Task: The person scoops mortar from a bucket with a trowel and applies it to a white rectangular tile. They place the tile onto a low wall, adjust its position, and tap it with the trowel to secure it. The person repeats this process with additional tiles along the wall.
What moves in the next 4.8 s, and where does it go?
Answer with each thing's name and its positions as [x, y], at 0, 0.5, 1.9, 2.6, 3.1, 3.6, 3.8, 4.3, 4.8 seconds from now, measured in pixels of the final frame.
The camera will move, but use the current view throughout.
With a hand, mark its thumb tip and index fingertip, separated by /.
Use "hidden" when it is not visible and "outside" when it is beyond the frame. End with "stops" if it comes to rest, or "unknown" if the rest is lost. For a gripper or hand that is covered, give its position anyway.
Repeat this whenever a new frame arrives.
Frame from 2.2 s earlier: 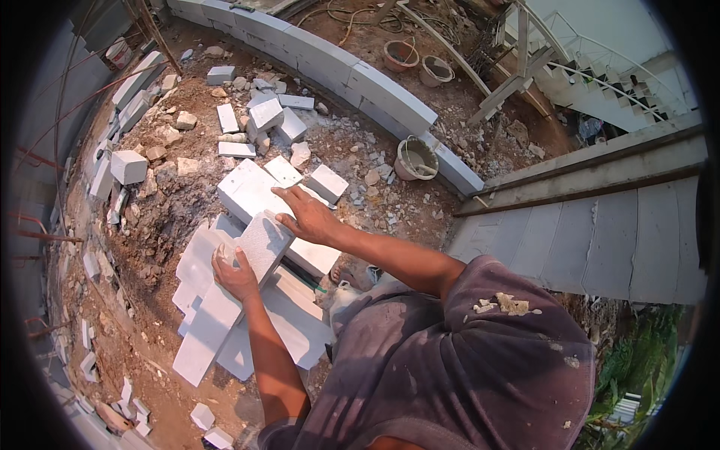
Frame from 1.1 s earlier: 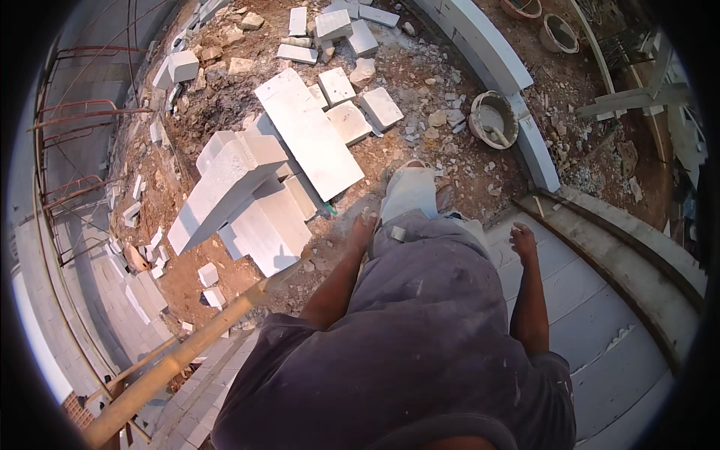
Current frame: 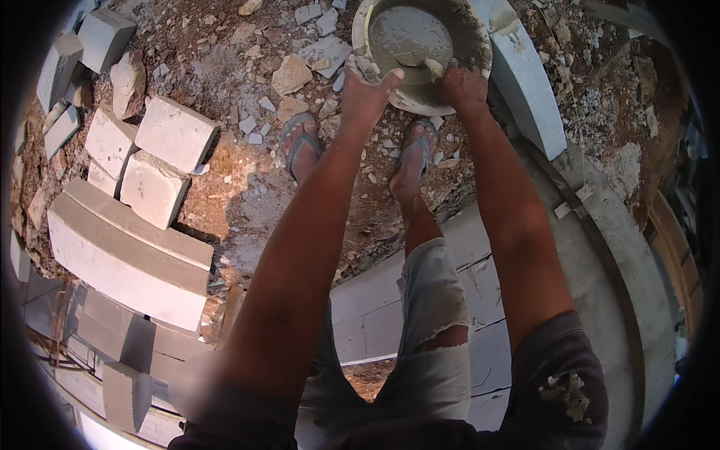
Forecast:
mortar bucket with yellow handle: [420, 47] [415, 60] [415, 60] [432, 70] [421, 61] [421, 60] [422, 63] [435, 82] [434, 74]
trowel: [425, 64] [436, 83] [531, 58] [442, 65] [500, 85] [541, 103] [546, 115] [447, 91] [544, 108]
left hand: [396, 75]/[352, 67] [380, 86]/[364, 72] [369, 73]/[349, 61] [403, 30]/[391, 14] [378, 9]/[372, 8] [379, 17]/[376, 12] [386, 19]/[383, 12] [426, 40]/[418, 25] [409, 20]/[404, 14]
right hand: [440, 85]/[452, 77] [467, 117]/[459, 94] [531, 109]/[542, 90] [459, 94]/[462, 81] [505, 129]/[501, 118] [530, 132]/[542, 127] [528, 146]/[543, 141] [455, 120]/[458, 111] [527, 145]/[534, 136]

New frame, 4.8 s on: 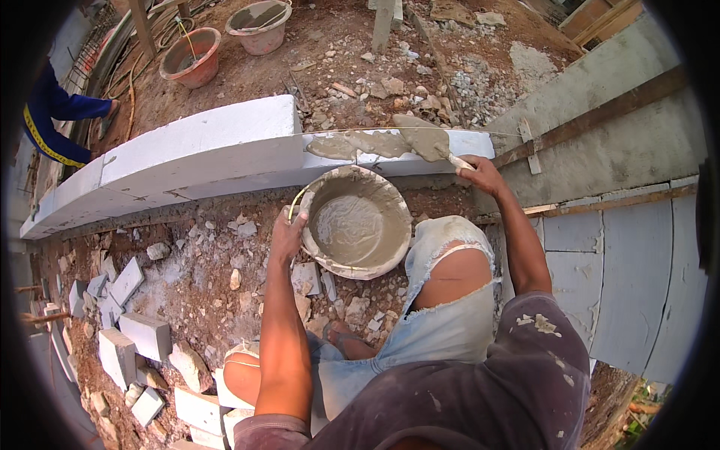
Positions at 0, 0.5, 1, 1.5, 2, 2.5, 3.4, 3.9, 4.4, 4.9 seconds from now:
trowel: [433, 143] [461, 151] [470, 147] [376, 211] [415, 191] [475, 154] [390, 190] [362, 187] [368, 175] [370, 232]
left hand: [306, 213]/[303, 211] [300, 220]/[297, 217] [302, 218]/[299, 215] [325, 216]/[317, 210] [300, 217]/[297, 214] [293, 221]/[291, 217] [300, 208]/[299, 210] [318, 201]/[316, 200] [318, 202]/[315, 198] [325, 195]/[326, 202]
right hand: [460, 174]/[458, 163] [476, 181]/[480, 167] [486, 178]/[492, 165] [406, 220]/[402, 212] [443, 224]/[438, 214] [478, 161]/[467, 158] [431, 200]/[425, 189] [386, 184]/[381, 180] [408, 184]/[408, 176] [369, 223]/[377, 243]

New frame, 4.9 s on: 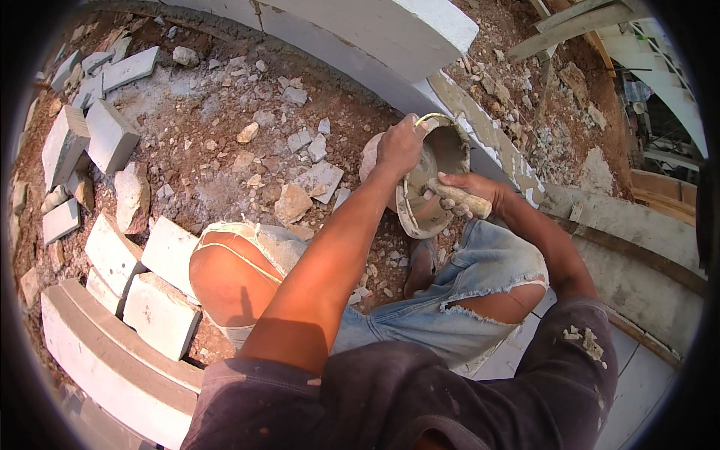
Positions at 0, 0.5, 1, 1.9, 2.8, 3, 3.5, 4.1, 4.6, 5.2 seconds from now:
mortar bucket with yellow handle: [422, 175] [424, 170] [418, 166] [418, 168] [416, 168] [416, 168] [405, 160] stops
trowel: [436, 187] [423, 167] [429, 169] [421, 178] [421, 164] [418, 183] [463, 145] [450, 100] [453, 104] [468, 96]
left hand: [425, 124]/[415, 130] [415, 116]/[405, 122] [400, 115]/[392, 120] [399, 113]/[389, 120] [396, 117]/[385, 119] [397, 117]/[384, 118] [369, 112]/[360, 117] [362, 111]/[354, 117] [366, 109]/[350, 114] [367, 94]/[347, 100]
right hand: [443, 179]/[434, 200] [451, 174]/[453, 172] [447, 195]/[449, 188] [440, 201]/[434, 189] [459, 196]/[453, 180] [451, 206]/[445, 190] [493, 186]/[484, 178] [471, 130]/[469, 128] [472, 130]/[468, 131] [482, 139]/[489, 125]

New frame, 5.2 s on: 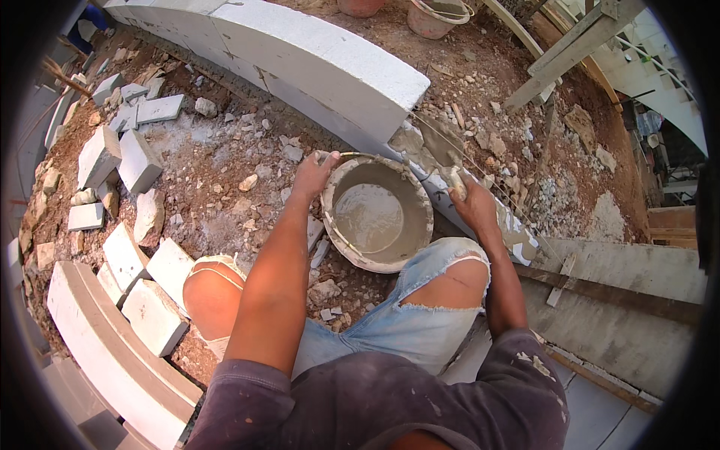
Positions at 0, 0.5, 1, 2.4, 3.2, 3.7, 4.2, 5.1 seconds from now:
mortar bucket with yellow handle: [377, 213] [369, 213] [369, 213] [241, 152] [247, 151] stops
trowel: [443, 150] [414, 161] [410, 197] [273, 136] stops
left hand: [337, 153]/[326, 159] [259, 99]/[253, 105] [319, 162]/[312, 151] [261, 114]/[255, 125] [163, 217]/[164, 203] outside unknown
right hand: [450, 191]/[459, 177] [449, 195]/[454, 178] [455, 235]/[452, 215] [338, 119]/[328, 96] [351, 156]/[341, 146] outside/[170, 437] unknown

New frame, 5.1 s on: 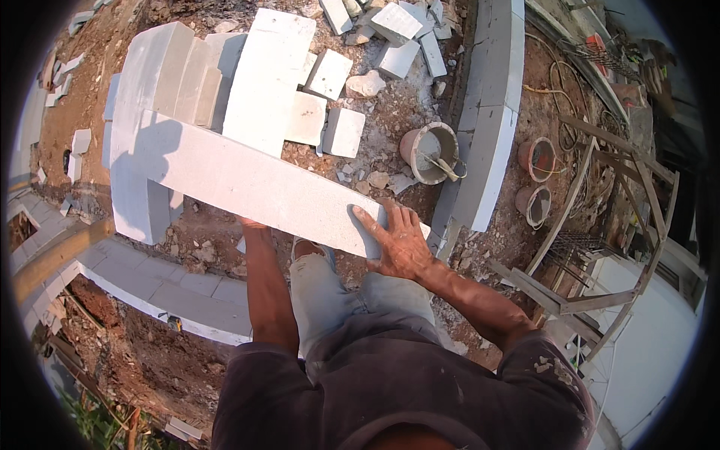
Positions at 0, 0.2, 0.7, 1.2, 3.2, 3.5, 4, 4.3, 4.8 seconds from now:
long white concrete block: [270, 189] [331, 216] [364, 208] [373, 196] [400, 202] [404, 198] [396, 190] [388, 190] [370, 188]
trowel: [442, 165] [442, 165] [442, 165] [442, 165] [429, 204] [420, 206] [441, 237] [448, 225] [425, 227]
left hand: [238, 174]/[253, 166] [326, 188]/[335, 181] [372, 166]/[382, 159] [361, 141]/[375, 135] [358, 158]/[366, 150] [346, 159]/[357, 147] [341, 150]/[349, 142] [336, 147]/[348, 142] [323, 142]/[317, 140]
right hand: [372, 262]/[356, 211] [423, 297]/[422, 260] [411, 248]/[423, 222] [402, 209]/[408, 190] [463, 257]/[463, 234] [452, 253]/[450, 228] [465, 283]/[470, 258] [470, 276]/[475, 257] [450, 250]/[450, 232]

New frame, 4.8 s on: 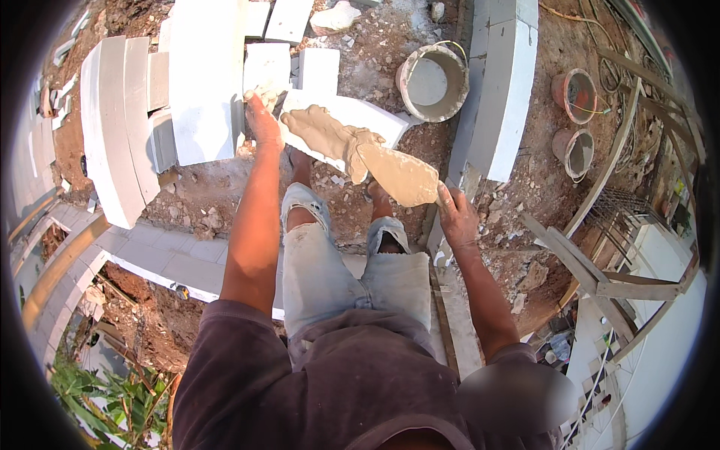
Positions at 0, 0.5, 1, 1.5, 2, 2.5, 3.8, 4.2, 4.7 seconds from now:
long white concrete block: [335, 133] [338, 131] [316, 133] [325, 127] [342, 121] [324, 103] [312, 93] [313, 113] [335, 130]
trowel: [407, 178] [453, 109] [430, 98] [428, 101] [463, 205] [474, 279] [456, 280] [475, 270] [441, 115]
left hand: [247, 92]/[258, 90] [223, 100]/[251, 88] [206, 92]/[225, 86] [220, 78]/[241, 75] [253, 65]/[268, 70] [233, 54]/[241, 58] [230, 71]/[220, 56] [232, 78]/[238, 62] [232, 82]/[263, 73]
right hand: [446, 208]/[441, 185] [458, 141]/[466, 134] [438, 115]/[441, 112] [436, 136]/[437, 127] [437, 242]/[442, 231] [449, 299]/[453, 295] [458, 291]/[457, 292] [463, 292]/[467, 293] [435, 148]/[449, 143]

